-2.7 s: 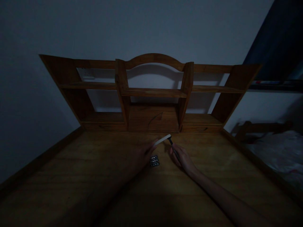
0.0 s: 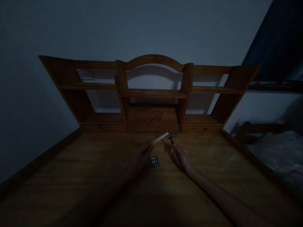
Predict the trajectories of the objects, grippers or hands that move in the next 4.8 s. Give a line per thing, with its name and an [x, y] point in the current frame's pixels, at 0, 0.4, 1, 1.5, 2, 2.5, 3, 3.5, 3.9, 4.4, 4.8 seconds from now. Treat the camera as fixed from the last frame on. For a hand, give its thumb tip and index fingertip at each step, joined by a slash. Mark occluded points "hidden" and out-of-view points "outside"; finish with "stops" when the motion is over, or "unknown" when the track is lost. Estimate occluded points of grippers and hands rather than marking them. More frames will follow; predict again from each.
left hand: [154, 147]/[154, 138] [154, 147]/[155, 139] [154, 148]/[156, 143] [154, 147]/[155, 142] [155, 148]/[157, 141] [155, 148]/[157, 142] [154, 147]/[156, 142] [155, 149]/[159, 147] [153, 147]/[157, 147] stops
right hand: [176, 144]/[172, 152] [175, 145]/[172, 153] [176, 144]/[173, 153] [175, 144]/[172, 153] [174, 146]/[172, 153] [175, 145]/[174, 150] [173, 147]/[174, 148] [175, 146]/[177, 147] [173, 147]/[175, 148] [172, 148]/[171, 149] [171, 149]/[169, 148]

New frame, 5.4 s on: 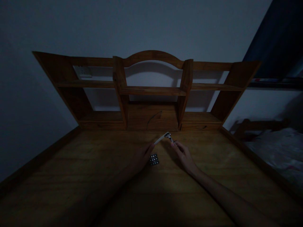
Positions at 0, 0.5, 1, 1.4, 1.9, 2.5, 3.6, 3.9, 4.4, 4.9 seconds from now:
left hand: [154, 145]/[157, 146] [154, 145]/[157, 144] [153, 145]/[157, 144] [154, 146]/[157, 144] [153, 145]/[156, 142] [156, 147]/[158, 141] stops

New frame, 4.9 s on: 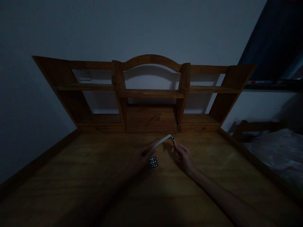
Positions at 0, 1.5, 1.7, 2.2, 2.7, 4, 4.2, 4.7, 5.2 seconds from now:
right hand: [177, 144]/[173, 152] [175, 145]/[173, 152] [178, 143]/[177, 146] [174, 145]/[172, 146] stops

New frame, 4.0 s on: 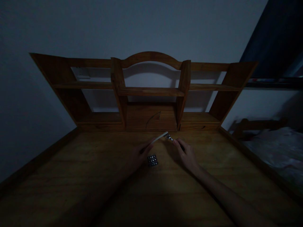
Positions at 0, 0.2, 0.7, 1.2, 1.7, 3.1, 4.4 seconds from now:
right hand: [176, 142]/[174, 146] [177, 142]/[173, 145] [177, 142]/[174, 147] [177, 140]/[172, 147] [176, 140]/[172, 147] [176, 141]/[180, 153] [177, 141]/[181, 152]

